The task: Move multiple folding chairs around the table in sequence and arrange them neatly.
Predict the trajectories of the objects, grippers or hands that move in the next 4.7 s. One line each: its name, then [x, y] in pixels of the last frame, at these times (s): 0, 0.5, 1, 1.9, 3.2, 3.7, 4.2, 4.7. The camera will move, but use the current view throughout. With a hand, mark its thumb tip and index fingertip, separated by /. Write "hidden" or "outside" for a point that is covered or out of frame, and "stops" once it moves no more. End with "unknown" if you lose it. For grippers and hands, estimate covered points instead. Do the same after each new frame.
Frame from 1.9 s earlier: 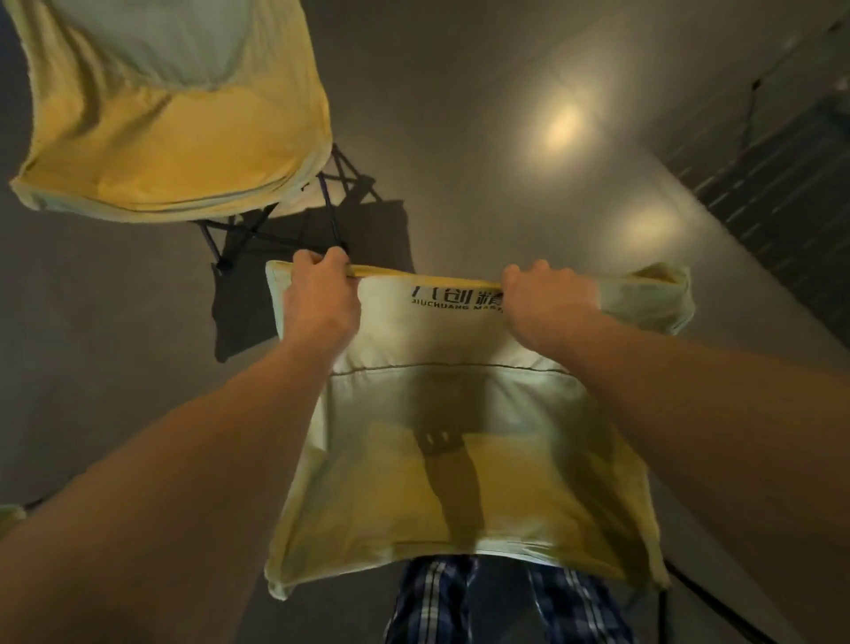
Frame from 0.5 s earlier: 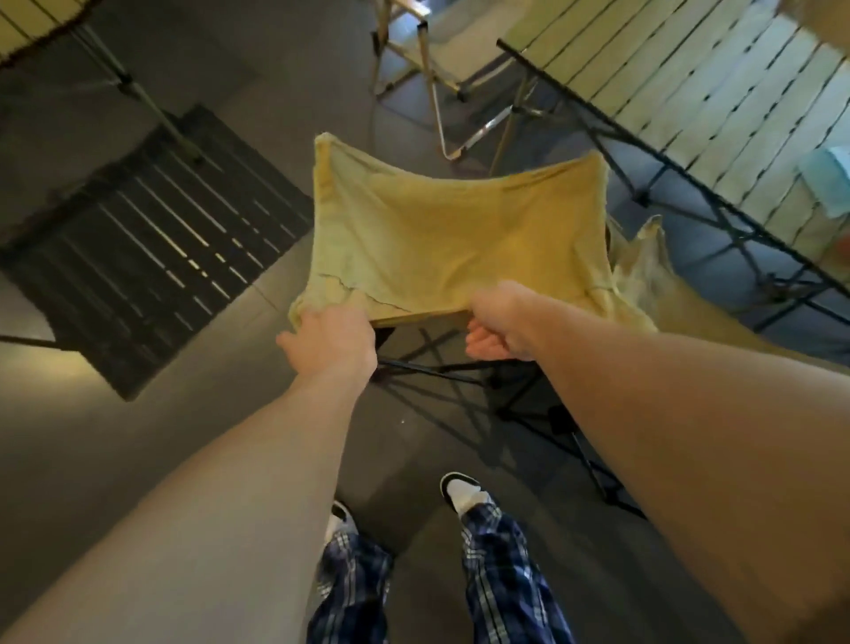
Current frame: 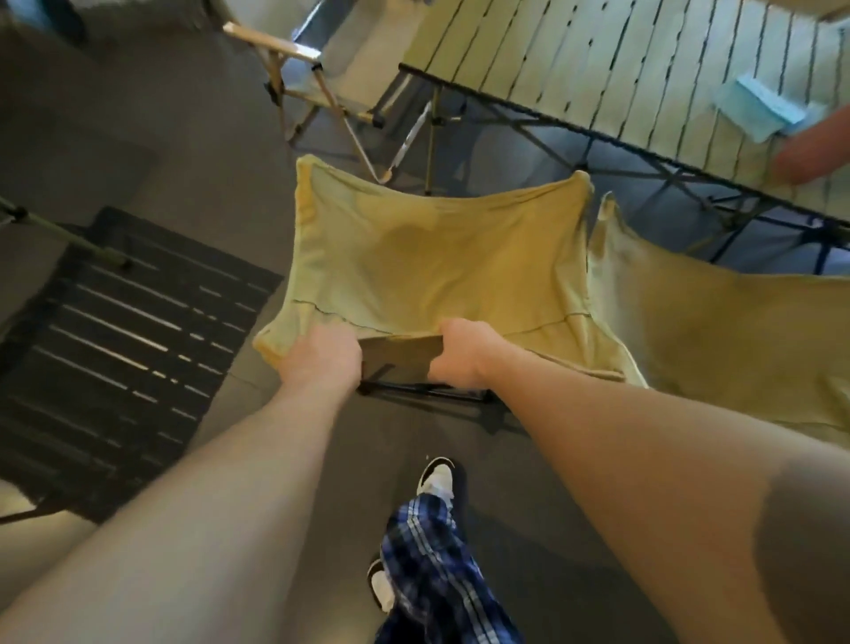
yellow fabric camping chair: [445, 266] [414, 231] [437, 256] [410, 256] hidden hidden hidden hidden
left hand: [339, 348]/[349, 352] [292, 239]/[300, 249] [273, 230]/[282, 247] [299, 263]/[300, 267] unknown
right hand: [436, 364]/[442, 354] [530, 300]/[521, 302] [493, 339]/[481, 339] [494, 357]/[486, 345] unknown

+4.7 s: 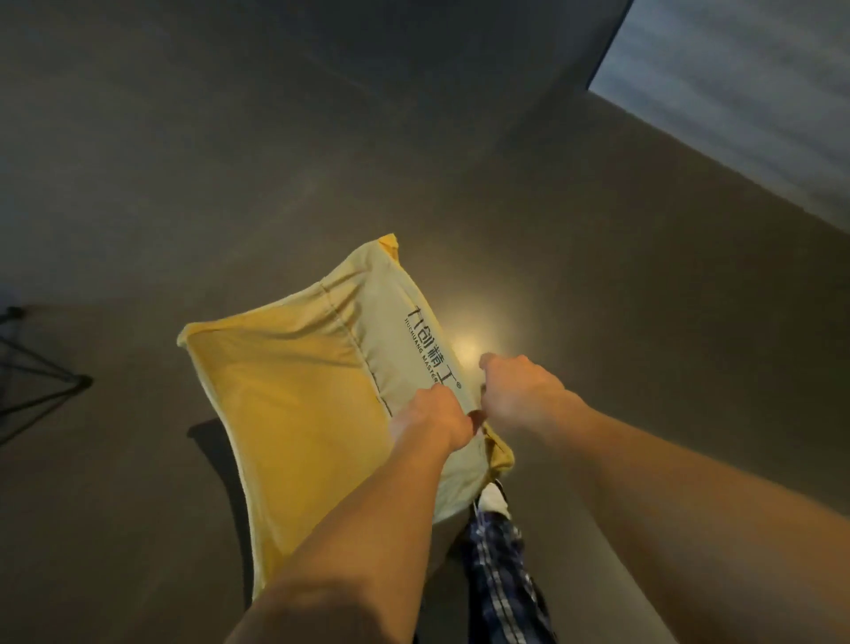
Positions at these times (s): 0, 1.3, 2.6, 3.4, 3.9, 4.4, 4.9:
yellow camping chair with black logo: [339, 405] outside outside outside hidden hidden hidden
left hand: [484, 412]/[446, 415] outside outside outside unknown
right hand: [486, 386]/[483, 374] outside outside unknown

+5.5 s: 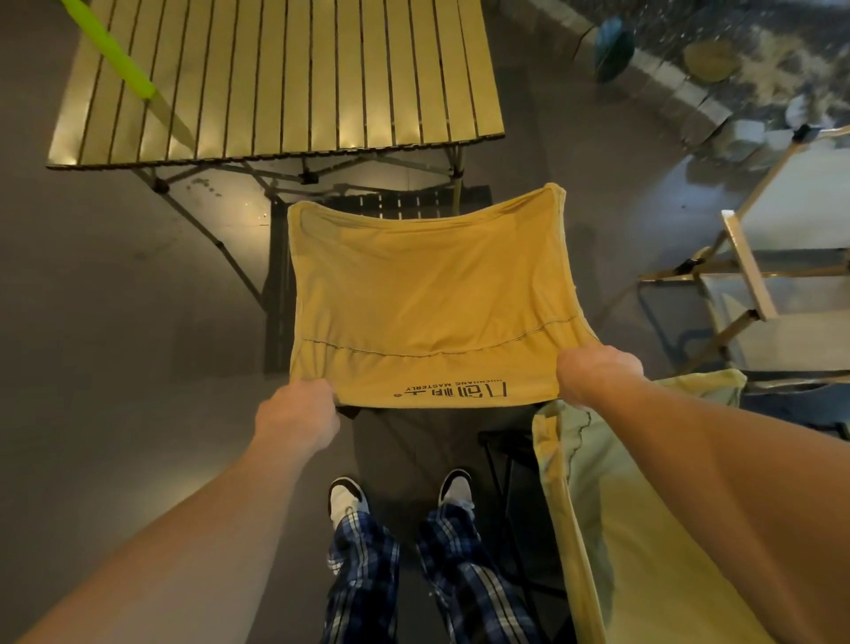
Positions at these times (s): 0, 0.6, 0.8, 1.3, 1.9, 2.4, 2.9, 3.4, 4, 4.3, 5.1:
yellow camping chair with black logo: [436, 303] [384, 303] stops
left hand: [324, 406]/[330, 391] outside/[12, 605] outside unknown
right hand: [588, 383]/[574, 378] [151, 507]/[164, 502] outside unknown

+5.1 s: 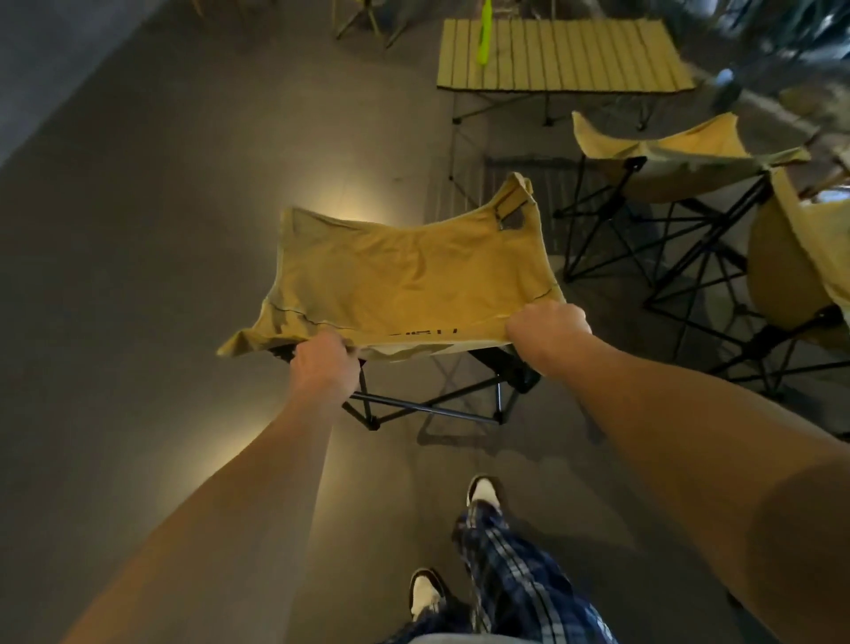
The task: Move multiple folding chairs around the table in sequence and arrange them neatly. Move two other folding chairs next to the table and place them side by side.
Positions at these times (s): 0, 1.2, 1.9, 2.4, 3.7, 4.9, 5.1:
yellow camping chair with corner cutout: [405, 281] [480, 100] [489, 124] [490, 118] outside hidden hidden
left hand: [355, 341]/[345, 355] [451, 108]/[443, 115] [448, 141]/[448, 148] [454, 138]/[453, 139] outside outside outside
right hand: [539, 345]/[529, 346] [548, 117]/[539, 121] [552, 153]/[546, 160] [544, 152]/[544, 155] outside outside outside

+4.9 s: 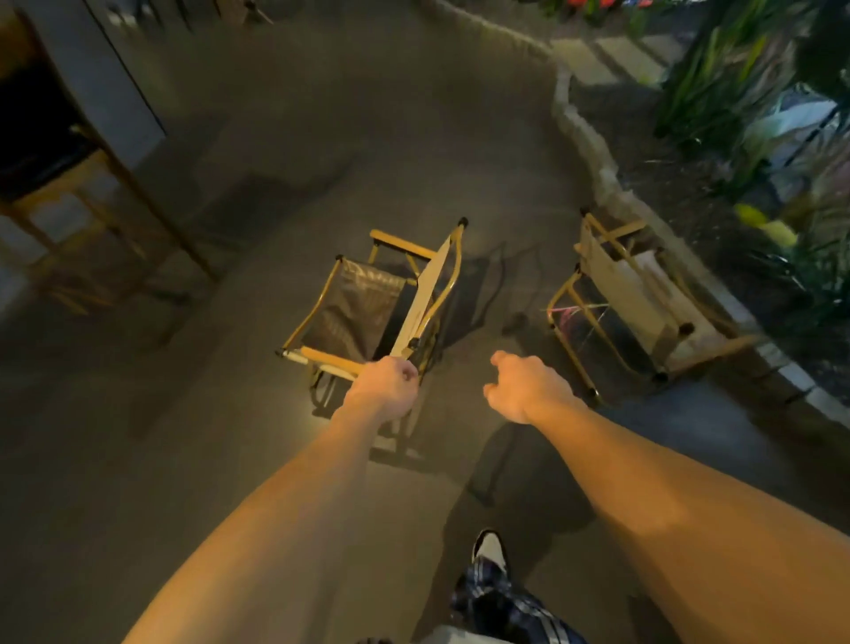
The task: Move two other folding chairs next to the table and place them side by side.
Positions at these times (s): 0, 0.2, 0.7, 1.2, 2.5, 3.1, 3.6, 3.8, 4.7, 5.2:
folding armchair with shiny brown seat: [379, 312] [379, 312] [379, 312] [386, 314] [554, 496] [630, 504] [642, 493] [652, 490] [746, 430] [746, 430]
folding armchair with beige canvas seat: [644, 299] [644, 299] [644, 299] [644, 299] [644, 299] [644, 299] [644, 299] [644, 299] [644, 299] [623, 323]
left hand: [410, 379]/[418, 377] [434, 287]/[434, 289] [425, 241]/[413, 252] [438, 314]/[433, 321] [647, 413]/[645, 410] [689, 405]/[685, 400] [701, 404]/[693, 401] [708, 403]/[699, 400] [717, 340]/[728, 349] [661, 252]/[628, 247]
right hand: [487, 382]/[493, 360] [489, 278]/[491, 271] [463, 217]/[456, 218] [464, 229]/[455, 231] [495, 379]/[486, 387] [542, 406]/[530, 418] [551, 401]/[539, 412] [558, 405]/[546, 414] [688, 354]/[725, 386] [653, 286]/[661, 299]

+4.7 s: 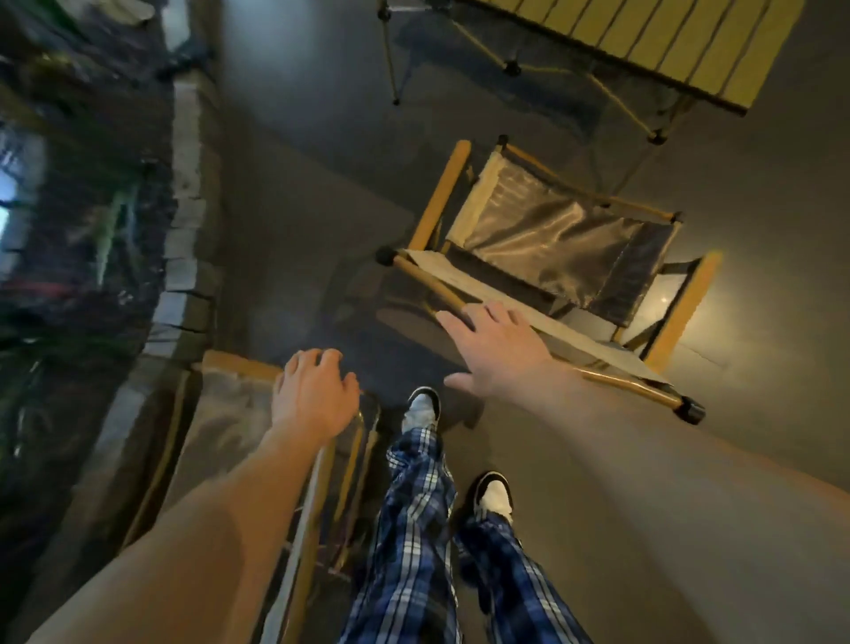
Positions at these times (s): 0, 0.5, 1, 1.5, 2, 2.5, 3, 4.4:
folding armchair with beige canvas seat: [246, 465] [294, 481] [288, 478] [284, 414] [296, 356] [311, 242] [352, 170] [363, 210]
left hand: [348, 372]/[335, 353] [266, 598]/outside outside [82, 536]/[73, 561] [50, 315]/[23, 341] [53, 39]/[33, 63] [136, 58]/[130, 62] [151, 127]/[169, 132]
right hand: [441, 375]/[439, 305] [332, 526]/[329, 491] [288, 505]/[299, 491] [197, 402]/[209, 395] [167, 227]/[179, 222] [192, 1]/[204, 3] [234, 87]/[245, 98] [321, 199]/[328, 203]

